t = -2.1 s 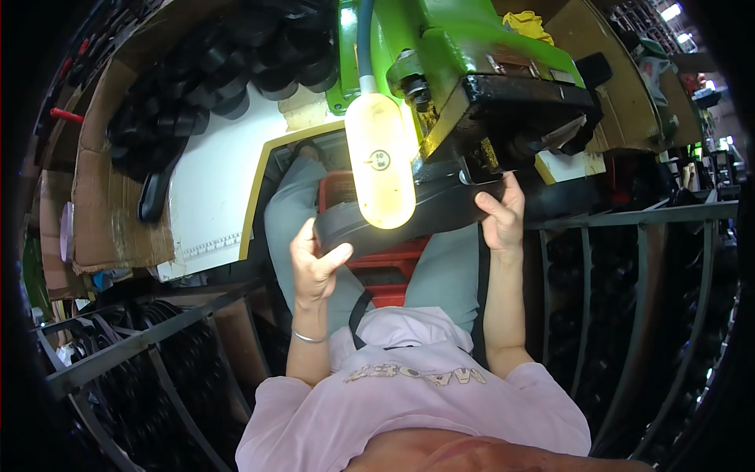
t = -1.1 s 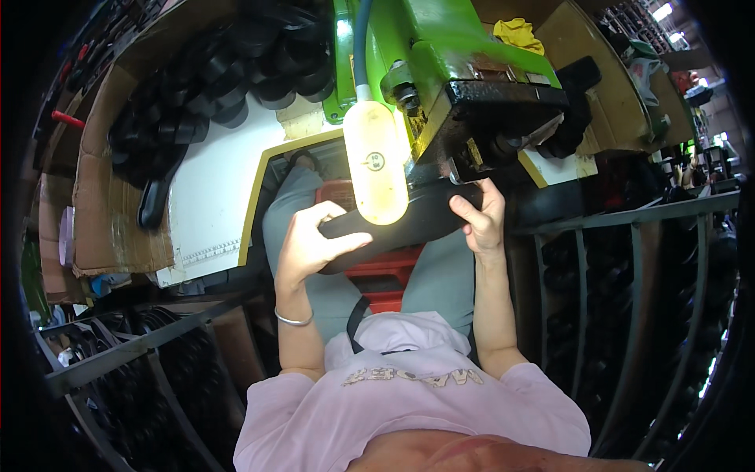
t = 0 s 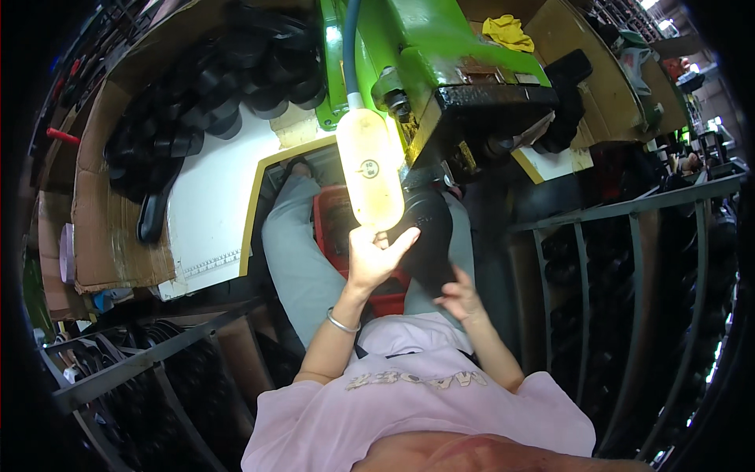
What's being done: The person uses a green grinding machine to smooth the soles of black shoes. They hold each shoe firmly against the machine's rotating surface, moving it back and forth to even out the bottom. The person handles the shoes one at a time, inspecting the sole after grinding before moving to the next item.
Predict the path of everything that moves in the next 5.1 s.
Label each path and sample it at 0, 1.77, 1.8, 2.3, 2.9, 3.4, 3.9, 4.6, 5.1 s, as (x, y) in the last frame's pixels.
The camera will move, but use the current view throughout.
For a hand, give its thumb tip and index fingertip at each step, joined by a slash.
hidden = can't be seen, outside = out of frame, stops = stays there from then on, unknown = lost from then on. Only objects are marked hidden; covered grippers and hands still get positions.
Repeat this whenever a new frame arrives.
black shoe sole: (427, 236) (383, 204) (380, 204) (363, 235) (457, 194) (405, 220) (358, 262) (385, 251) (399, 250)
left hand: (410, 233)/(404, 225) (373, 229)/(362, 221) (367, 231)/(357, 223) (330, 254)/(317, 249) (433, 205)/(388, 189) (372, 224)/(347, 203) (310, 254)/(294, 242) (379, 249)/(355, 239) (413, 239)/(396, 216)
right hand: (444, 288)/(439, 263) (489, 182)/(498, 146) (485, 183)/(494, 146) (427, 224)/(447, 182) (535, 171)/(547, 140) (491, 179)/(501, 144) (421, 218)/(441, 180) (402, 232)/(428, 186) (421, 236)/(447, 202)

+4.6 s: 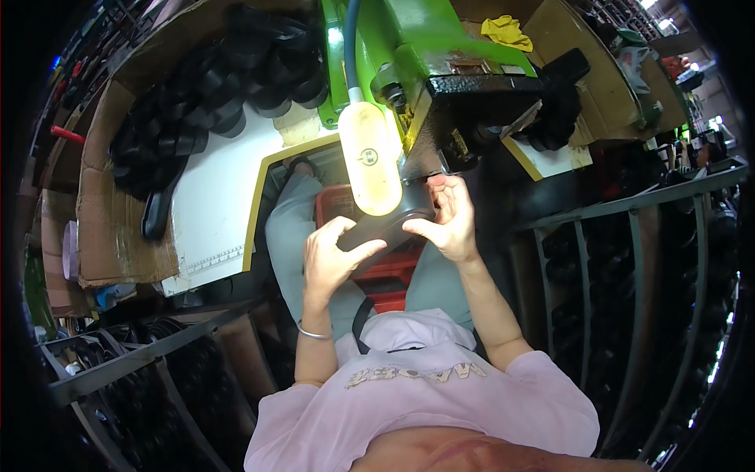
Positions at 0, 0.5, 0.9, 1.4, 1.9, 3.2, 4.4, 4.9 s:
black shoe sole: (383, 224) (396, 218) (630, 120) (491, 61) (486, 47) hidden hidden hidden
black shoe sole: hidden hidden hidden hidden (266, 189) (457, 204) (410, 216) (405, 217)
left hand: (381, 244)/(358, 234) (414, 234)/(398, 211) (372, 210)/(355, 189) (284, 63)/(290, 26) (277, 233)/(246, 221) (425, 226)/(407, 205) (377, 243)/(353, 221) (342, 230)/(329, 208)
right hand: (403, 227)/(429, 181) (422, 231)/(448, 198) (487, 215)/(501, 177) (477, 116)/(475, 110) (427, 212)/(428, 177) (515, 155)/(518, 138) (478, 175)/(485, 158) (468, 183)/(474, 170)

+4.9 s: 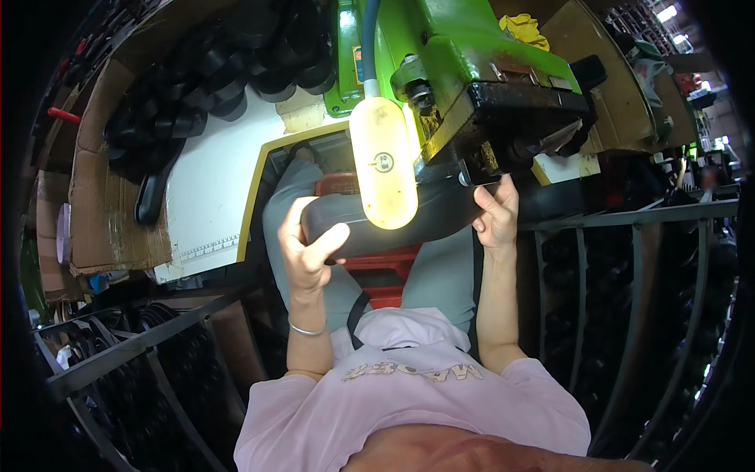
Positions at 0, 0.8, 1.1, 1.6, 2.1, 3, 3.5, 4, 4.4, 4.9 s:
black shoe sole: (410, 217) (400, 223) (377, 230) (412, 216) (385, 243) (426, 224) (452, 211) (441, 202) (415, 209) (444, 198)
left hand: (343, 228)/(331, 204) (323, 225)/(315, 206) (320, 258)/(313, 237) (411, 211)/(388, 198) (387, 227)/(379, 220) (419, 208)/(414, 206) (418, 218)/(406, 200) (390, 223)/(380, 203) (372, 235)/(351, 225) (432, 208)/(400, 189)
right hand: (478, 186)/(484, 172) (464, 193)/(473, 177) (425, 211)/(437, 188) (443, 196)/(454, 181) (395, 215)/(407, 196) (376, 282)/(376, 251) (497, 231)/(502, 210) (505, 194)/(514, 167) (448, 210)/(466, 168) (488, 189)/(500, 153)

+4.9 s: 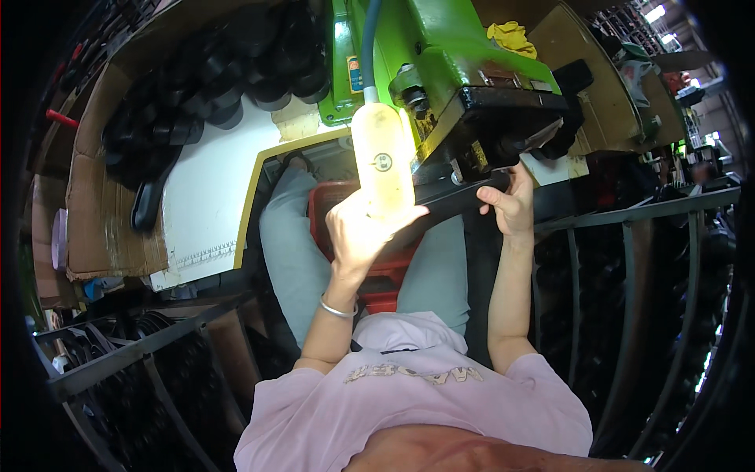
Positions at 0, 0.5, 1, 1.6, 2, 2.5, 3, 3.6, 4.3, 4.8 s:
black shoe sole: (436, 201) (428, 204) (393, 226) (408, 217) (400, 224) (394, 235) (418, 211) (437, 244) (486, 78) (481, 65)
left hand: (425, 210)/(394, 192) (404, 213)/(377, 211) (359, 224)/(331, 228) (411, 229)/(382, 203) (393, 234)/(373, 223) (393, 258)/(370, 245) (417, 229)/(405, 206) (394, 265)/(379, 225) (275, 117)/(274, 96) (276, 90)/(278, 81)
right hand: (479, 191)/(489, 156) (470, 194)/(482, 159) (428, 218)/(443, 184) (426, 223)/(446, 193) (408, 229)/(433, 190) (397, 252)/(423, 211) (431, 225)/(451, 197) (430, 270)/(436, 225) (465, 121)/(468, 102) (482, 127)/(483, 107)

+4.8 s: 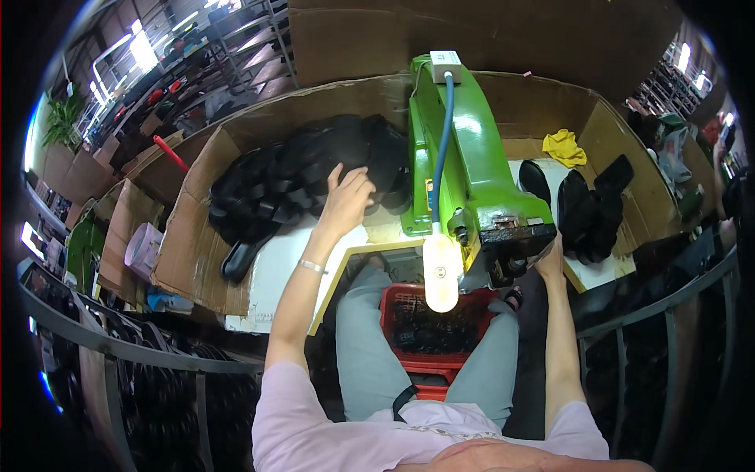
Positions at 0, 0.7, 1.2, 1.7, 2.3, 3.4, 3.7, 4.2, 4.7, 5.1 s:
black shoe sole: (354, 163) (465, 341) (488, 331) (484, 313) (437, 327) (455, 322) (481, 308) (445, 329) (470, 323) (471, 338)
left hand: (368, 201)/(371, 194) (467, 343)/(457, 332) (475, 333)/(469, 313) (450, 327)/(438, 305) (381, 344)/(378, 320) (445, 330)/(433, 319) (465, 311)/(458, 302) (433, 326)/(423, 327) (473, 312)/(465, 307) (456, 324)/(453, 318)
right hand: (536, 241)/(537, 222) (454, 379)/(456, 360) (508, 366)/(517, 341) (537, 297)/(542, 280) (484, 311)/(497, 292) (478, 311)/(491, 298) (510, 294)/(519, 289) (466, 315)/(477, 302) (457, 346)/(462, 323) (467, 389)/(464, 368)

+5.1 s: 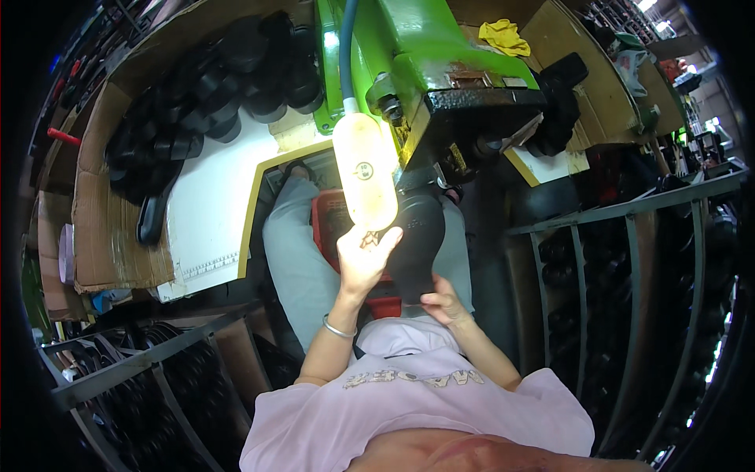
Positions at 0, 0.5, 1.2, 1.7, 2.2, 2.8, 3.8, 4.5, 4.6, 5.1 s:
black shoe sole: (416, 242) (450, 216) (411, 220) (399, 237) (399, 241) (408, 235) (442, 234) (447, 209) stops
left hand: (397, 230)/(392, 224) (402, 223)/(390, 210) (405, 225)/(386, 218) (384, 223)/(375, 215) (371, 213)/(381, 210) (397, 218)/(386, 211) (412, 234)/(405, 224) (407, 228)/(402, 208) (414, 227)/(409, 206) (404, 222)/(395, 206)
right hand: (424, 299)/(415, 276) (505, 212)/(509, 190) (453, 194)/(450, 186) (421, 207)/(427, 198) (426, 218)/(430, 209) (447, 198)/(450, 194) (480, 268)/(478, 245) (503, 196)/(507, 170) (504, 201)/(508, 176) (508, 167)/(511, 141)

